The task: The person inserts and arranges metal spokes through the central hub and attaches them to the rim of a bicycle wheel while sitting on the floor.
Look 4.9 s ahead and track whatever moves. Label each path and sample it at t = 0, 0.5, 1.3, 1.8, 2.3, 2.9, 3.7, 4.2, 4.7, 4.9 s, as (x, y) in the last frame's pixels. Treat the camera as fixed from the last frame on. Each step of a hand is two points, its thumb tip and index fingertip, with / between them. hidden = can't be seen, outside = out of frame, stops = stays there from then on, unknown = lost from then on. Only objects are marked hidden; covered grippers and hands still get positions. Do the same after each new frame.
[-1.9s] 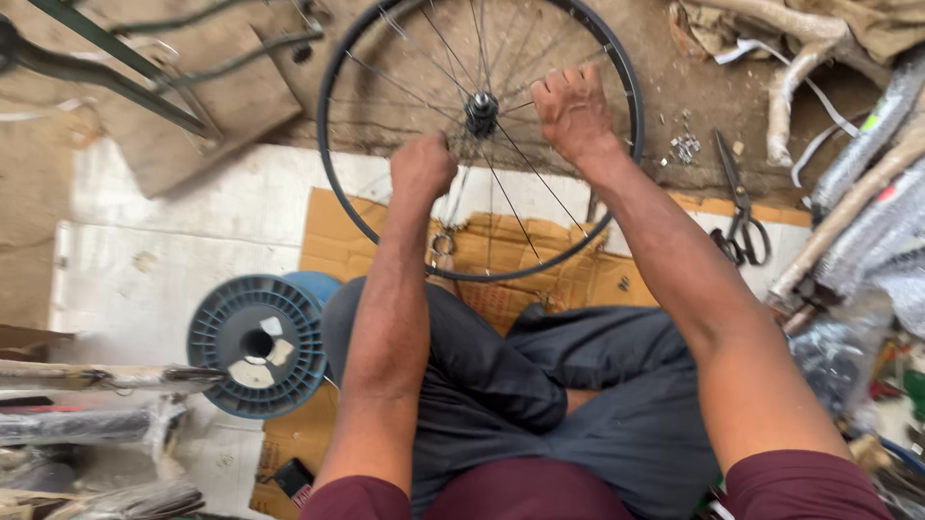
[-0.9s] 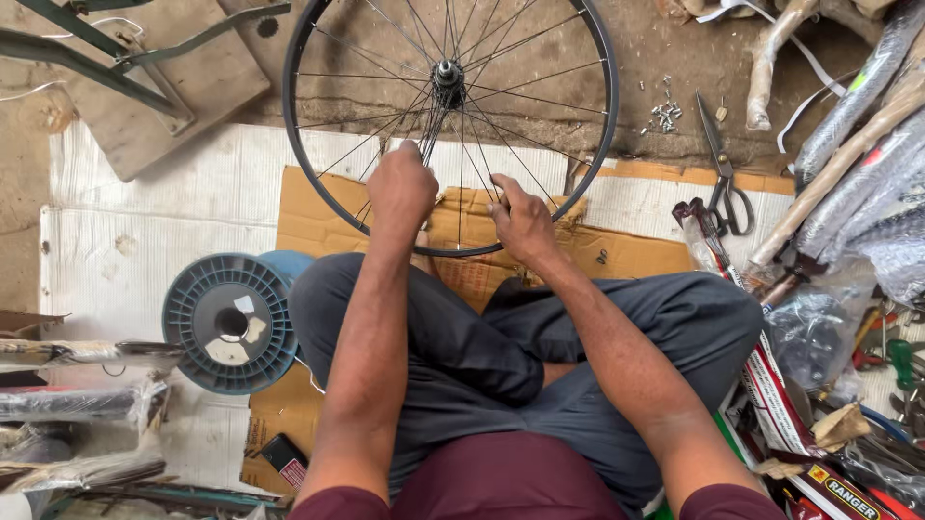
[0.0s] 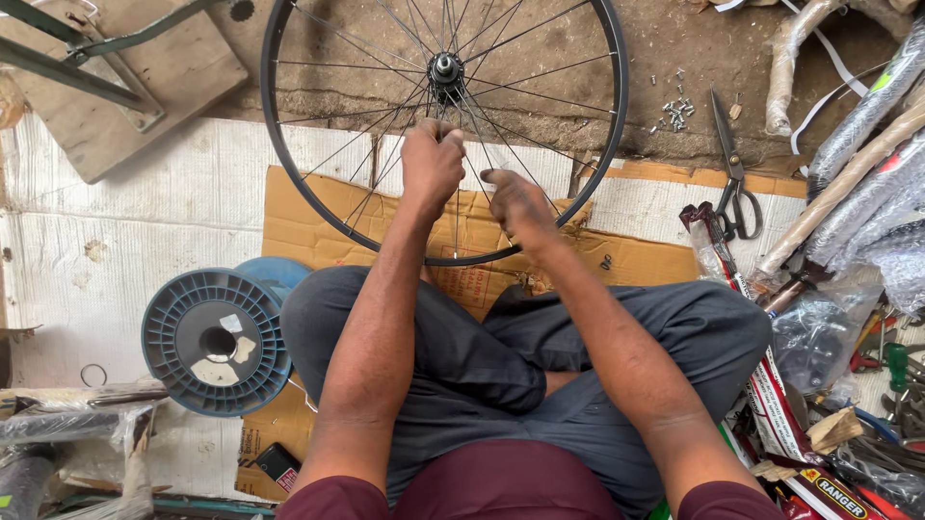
black spoked bicycle wheel: (445, 79) (453, 100) (463, 175) (467, 147) (474, 112) (465, 107) (462, 108) (472, 126) (478, 122) (478, 117)
left hand: (461, 131)/(459, 136) (468, 174)/(457, 177) (462, 216)/(450, 230) (503, 231)/(487, 232) (502, 232)/(488, 234) (494, 226)/(479, 224) (414, 173)/(410, 170) (424, 130)/(419, 139) (417, 170)/(418, 169) (440, 170)/(430, 170)
right hand: (490, 182)/(485, 177) (466, 228)/(462, 222) (487, 222)/(486, 197) (518, 213)/(516, 196) (520, 217)/(522, 197) (510, 210)/(514, 191) (475, 200)/(499, 188) (492, 182)/(519, 173) (485, 189)/(517, 174) (487, 190)/(518, 171)

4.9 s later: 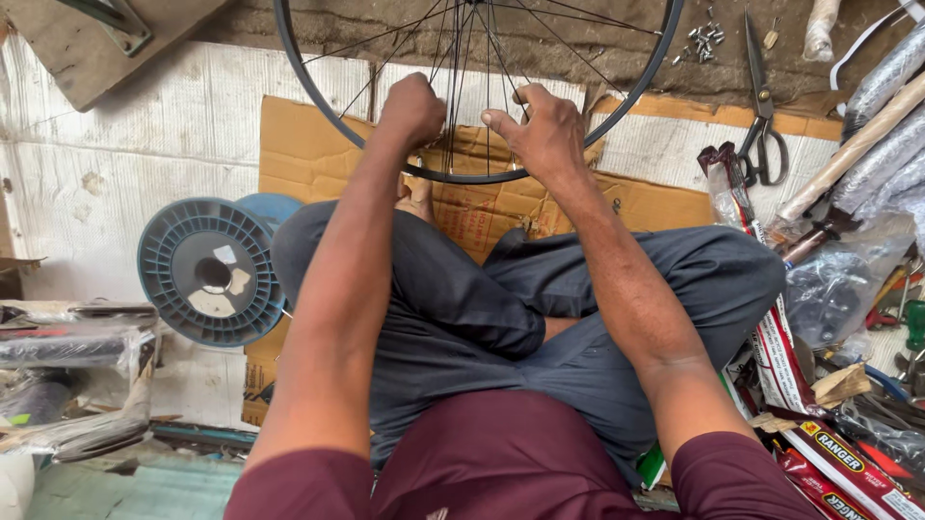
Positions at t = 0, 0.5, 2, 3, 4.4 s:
black spoked bicycle wheel: (476, 36) (474, 32) (459, 46) outside (456, 51)
left hand: (434, 102)/(423, 102) (461, 83)/(457, 86) (429, 97)/(425, 97) (466, 37)/(450, 28) outside/(467, 0)
right hand: (484, 121)/(519, 100) (489, 123)/(525, 91) (470, 140)/(510, 117) (476, 142)/(507, 117) (545, 85)/(559, 66)

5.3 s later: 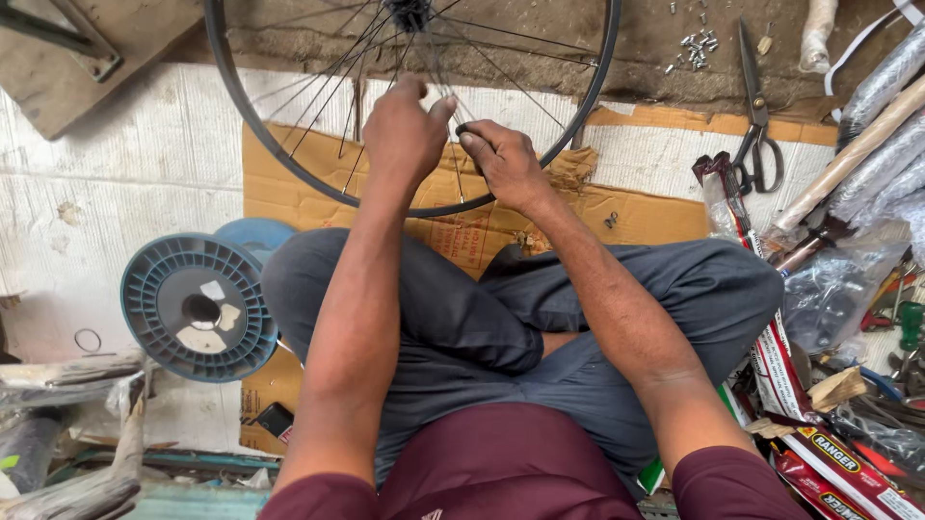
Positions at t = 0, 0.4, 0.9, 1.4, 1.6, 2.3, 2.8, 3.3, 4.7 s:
black spoked bicycle wheel: (412, 29) (412, 23) (405, 13) (409, 16) (416, 79) (428, 91) (428, 105) (430, 99) outside
left hand: (446, 94)/(418, 88) (449, 76)/(441, 88) (397, 90)/(394, 87) (443, 83)/(434, 95) (446, 116)/(432, 123) (468, 182)/(459, 187) (493, 169)/(481, 163) (503, 170)/(490, 160) (517, 150)/(505, 138)
right hand: (464, 138)/(461, 137) (470, 137)/(465, 134) (486, 132)/(490, 133) (447, 164)/(452, 154) (475, 153)/(470, 120) (483, 162)/(480, 130) (527, 137)/(516, 115) (546, 135)/(536, 117) (690, 27)/(694, 14)

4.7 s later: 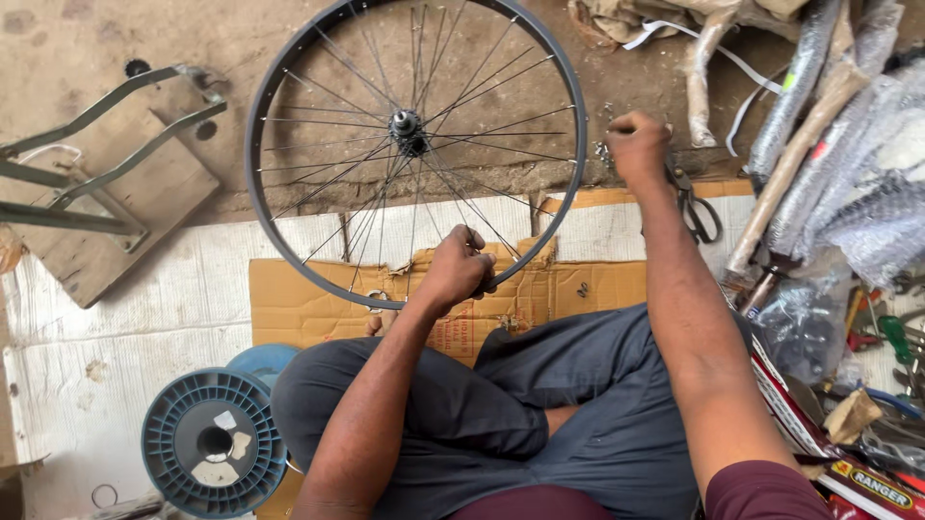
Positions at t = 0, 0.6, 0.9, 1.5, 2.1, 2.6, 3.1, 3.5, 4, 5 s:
black spoked bicycle wheel: (413, 140) (420, 137) (421, 144) (412, 214) (413, 232) (414, 236) (414, 237) (416, 235) (414, 236) (410, 219)
small silver spoke nipple: (608, 133) (659, 137) (611, 202) (520, 328) (508, 293) (500, 295) hidden hidden hidden hidden
left hand: (492, 254)/(479, 245) (496, 254)/(483, 245) (498, 252)/(485, 242) (498, 249)/(486, 252) (498, 254)/(486, 253) (499, 255)/(488, 254) (498, 256)/(485, 255) (499, 255)/(487, 256) (497, 255)/(485, 257) (509, 268)/(495, 283)
right hand: (610, 136)/(610, 127) (657, 142)/(664, 129) (608, 248)/(599, 246) (519, 306)/(513, 300) (509, 296)/(515, 292) stops

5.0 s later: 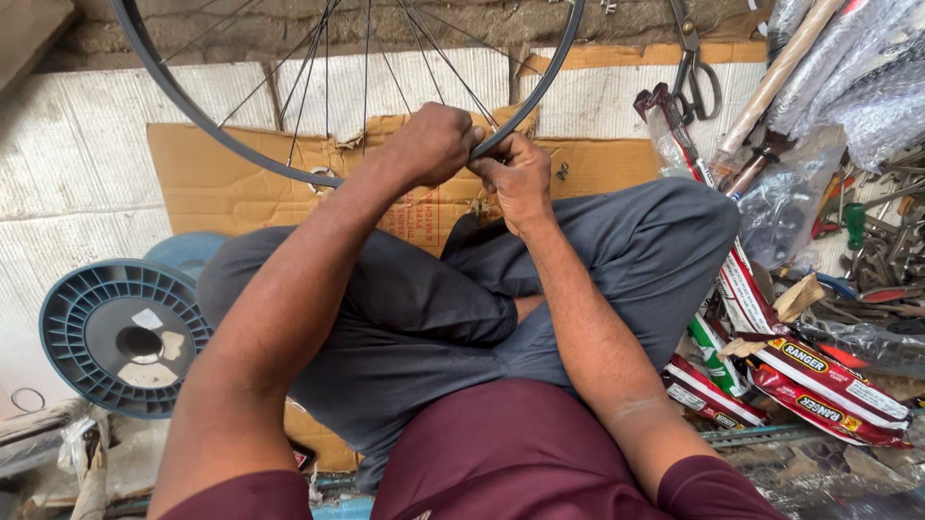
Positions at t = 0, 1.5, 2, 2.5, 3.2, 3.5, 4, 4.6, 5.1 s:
black spoked bicycle wheel: (350, 55) (351, 53) (375, 59) (382, 75) (358, 44) (355, 16) (354, 29) (358, 25) (361, 31)
left hand: (478, 128)/(460, 147) (475, 132)/(456, 154) (475, 140)/(453, 157) (466, 127)/(452, 110) (493, 117)/(484, 111) (499, 116)/(483, 114) (499, 114)/(486, 119) (497, 112)/(486, 124) (502, 113)/(495, 130)
right hand: (472, 160)/(482, 155) (539, 136)/(538, 121) (533, 143)/(531, 136) (507, 154)/(513, 146) (491, 154)/(494, 147) (503, 137)/(512, 139) stops

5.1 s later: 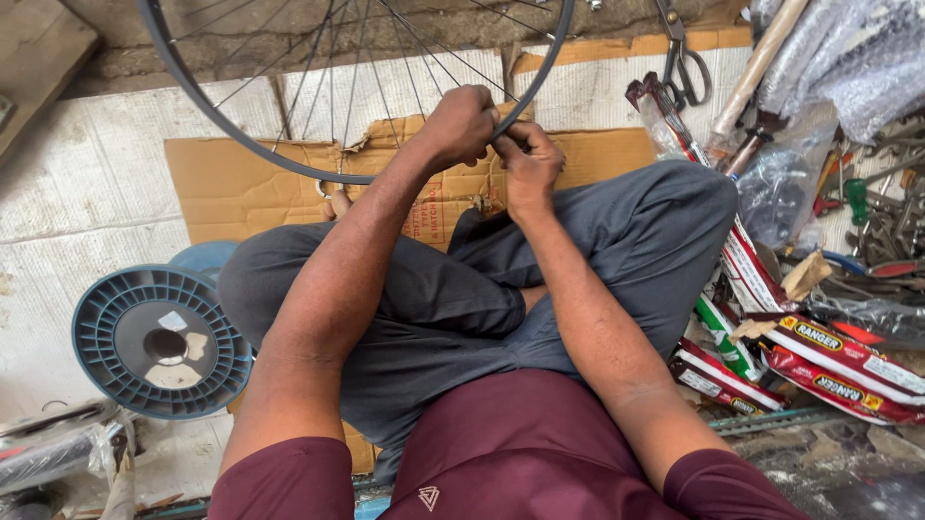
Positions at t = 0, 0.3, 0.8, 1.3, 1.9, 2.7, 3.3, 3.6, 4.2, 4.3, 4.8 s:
black spoked bicycle wheel: (358, 43) (354, 39) outside outside outside outside outside outside outside outside outside
left hand: (494, 109)/(488, 126) (494, 110)/(479, 126) (490, 116)/(477, 126) (492, 110)/(478, 125) (497, 108)/(482, 122) (311, 34)/(291, 14) (314, 22)/(302, 10) outside (387, 69)/(394, 72) (389, 73)/(393, 74) (405, 63)/(400, 62)
right hand: (494, 135)/(499, 133) (491, 138)/(496, 132) (495, 138)/(495, 132) (497, 137)/(497, 129) (503, 134)/(503, 126) (508, 115)/(510, 106) (499, 93)/(491, 97) (464, 125)/(454, 130) (533, 96)/(526, 106) (523, 101)/(522, 106) (500, 107)/(497, 111)

